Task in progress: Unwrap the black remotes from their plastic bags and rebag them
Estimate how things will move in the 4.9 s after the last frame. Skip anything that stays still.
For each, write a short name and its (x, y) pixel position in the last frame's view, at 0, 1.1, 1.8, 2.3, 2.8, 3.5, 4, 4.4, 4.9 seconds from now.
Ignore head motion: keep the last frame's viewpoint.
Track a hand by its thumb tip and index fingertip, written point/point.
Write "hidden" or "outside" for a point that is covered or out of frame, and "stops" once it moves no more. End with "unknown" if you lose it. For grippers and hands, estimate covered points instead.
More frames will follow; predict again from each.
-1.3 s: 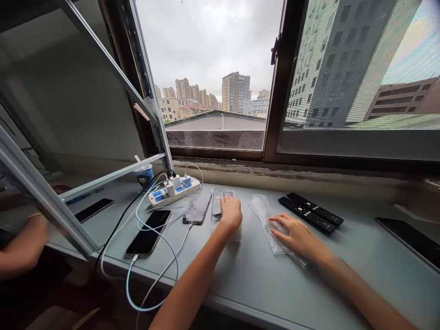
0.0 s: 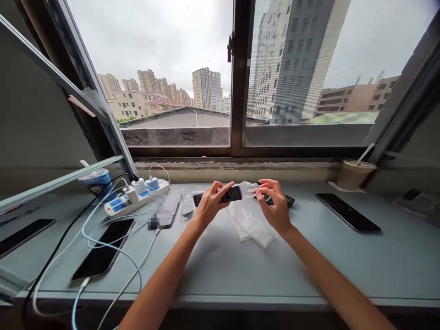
black remote control: (224, 195) (229, 203) (227, 198) (242, 184) (286, 181) (282, 187) (280, 188) (283, 189) (283, 189)
clear plastic bag: (230, 193) (235, 201) (236, 198) (232, 186) (255, 214) (250, 226) (249, 225) (252, 221) (255, 221)
left hand: (226, 200)/(232, 184) (232, 207)/(241, 192) (231, 201)/(238, 189) (222, 194)/(224, 183) (240, 204)/(248, 202) (250, 224)/(255, 225) (244, 221)/(249, 220) (234, 210)/(227, 211) (236, 209)/(236, 211)
right hand: (260, 192)/(254, 195) (248, 199)/(243, 198) (244, 201)/(244, 201) (276, 173)/(267, 174) (314, 184)/(314, 180) (301, 191)/(304, 187) (297, 187)/(297, 180) (248, 210)/(247, 204) (248, 208)/(249, 195)

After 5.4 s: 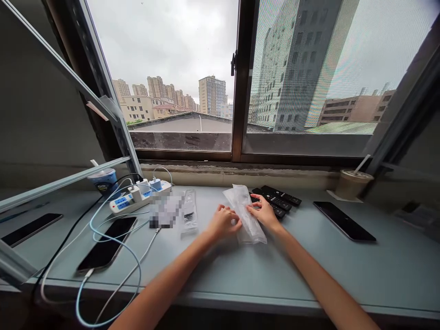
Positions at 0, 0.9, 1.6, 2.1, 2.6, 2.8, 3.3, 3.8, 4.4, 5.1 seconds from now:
clear plastic bag: (247, 216) (245, 220) (243, 218) (243, 218) (243, 218) (247, 222) (245, 224) (244, 222) (241, 220) (248, 229)
stack of clear plastic bags: (246, 216) (245, 220) (243, 218) (243, 218) (243, 218) (247, 222) (245, 224) (244, 222) (241, 220) (248, 229)
left hand: (241, 221)/(239, 229) (237, 209)/(237, 202) unknown
right hand: (246, 207)/(251, 197) (246, 209)/(240, 206) (253, 205)/(249, 202) (254, 205)/(250, 202) (250, 206)/(245, 203) (249, 208)/(246, 207) (245, 213)/(241, 210) (250, 212)/(246, 208) (249, 214)/(249, 215) unknown

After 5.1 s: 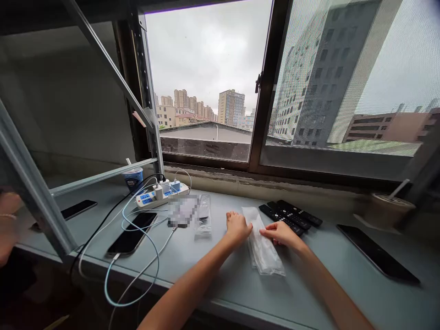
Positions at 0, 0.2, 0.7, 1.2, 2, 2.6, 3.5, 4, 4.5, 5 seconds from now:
black remote control: (203, 214) (203, 214) (203, 214) (203, 214) (202, 212) (229, 198) (236, 197) (241, 196) (244, 197) (248, 199)
clear plastic bag: (262, 242) (261, 238) (260, 229) (233, 215) (231, 218) hidden hidden hidden hidden hidden
clear plastic bag: (203, 217) (203, 217) (203, 217) (203, 217) (202, 213) (229, 195) (238, 198) (246, 199) (248, 199) (251, 200)
stack of clear plastic bags: (262, 242) (261, 237) (260, 228) (232, 214) (232, 221) stops
left hand: (251, 224)/(245, 227) (252, 220)/(244, 226) (254, 213)/(251, 221) (228, 202)/(226, 198) (208, 212)/(206, 203) (237, 199)/(232, 199) (238, 194)/(238, 196) (239, 193)/(240, 195) (241, 193)/(243, 198) (224, 189)/(227, 192)

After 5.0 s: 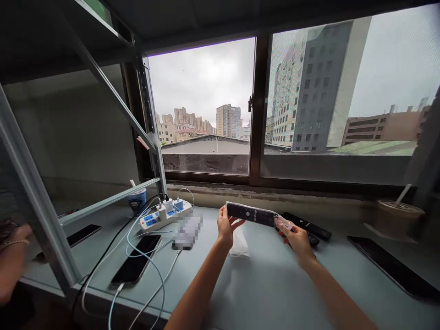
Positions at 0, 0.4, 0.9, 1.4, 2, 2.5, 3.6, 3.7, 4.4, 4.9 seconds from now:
black remote control: (252, 214) (254, 213) (253, 215) (259, 215) (290, 215) (288, 218) (272, 225) (269, 225) (264, 231) (265, 232)
clear plastic bag: (255, 215) (257, 214) (256, 216) (249, 212) (236, 214) (240, 226) (246, 241) (245, 239) (236, 226) (237, 233)
left hand: (227, 205)/(231, 208) (229, 202)/(232, 206) (229, 202)/(232, 207) (216, 203)/(220, 206) (210, 211)/(211, 214) (214, 209)/(215, 212) (223, 210)/(220, 207) unknown
right hand: (276, 222)/(274, 221) (278, 222)/(277, 225) (277, 223)/(277, 229) (282, 218)/(281, 218) (317, 222)/(315, 218) (312, 221)/(309, 223) (285, 225)/(285, 220) (278, 230)/(280, 222) (272, 244)/(271, 232) (272, 243)/(272, 231)

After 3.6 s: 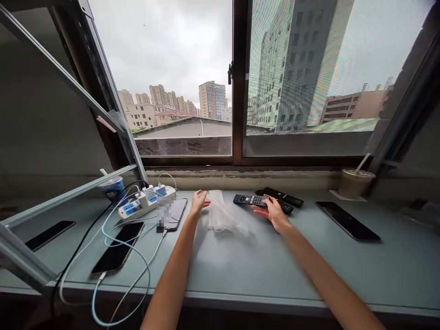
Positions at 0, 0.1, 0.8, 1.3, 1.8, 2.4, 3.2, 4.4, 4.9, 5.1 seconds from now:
black remote control: (252, 201) (249, 202) (245, 207) (245, 208) (245, 208) (245, 208) stops
clear plastic bag: (229, 218) (228, 217) (219, 206) (220, 212) (213, 209) (204, 208) (202, 206) (205, 208) (206, 202) (206, 196)
stack of clear plastic bags: (220, 214) (220, 214) (220, 214) (221, 214) (214, 211) (202, 210) (196, 209) (193, 210) (186, 210) (186, 210)
right hand: (263, 200)/(263, 195) (257, 205)/(260, 198) (253, 218)/(252, 207) stops

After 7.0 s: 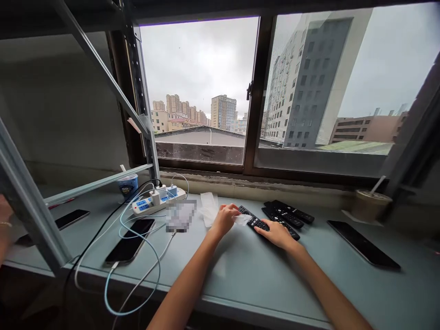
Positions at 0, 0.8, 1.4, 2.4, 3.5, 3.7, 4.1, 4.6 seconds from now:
black remote control: (254, 220) (253, 220) (257, 214) (263, 200) (268, 209) (268, 209) (261, 212) (246, 219)
clear plastic bag: (236, 218) (240, 216) (223, 204) (224, 208) (227, 208) (229, 211) (234, 217) (237, 219)
left hand: (233, 215)/(242, 217) (237, 215)/(244, 218) (227, 203)/(228, 205) (228, 208)/(229, 211) (233, 206)/(236, 205) (241, 215)/(242, 206) (241, 219)/(243, 215) (250, 221)/(250, 214)
right hand: (256, 228)/(258, 224) (256, 228)/(257, 224) (262, 218)/(262, 212) (275, 211)/(263, 208) (287, 204)/(284, 204) (284, 202)/(281, 203) (272, 202)/(274, 205) (251, 220)/(253, 213)

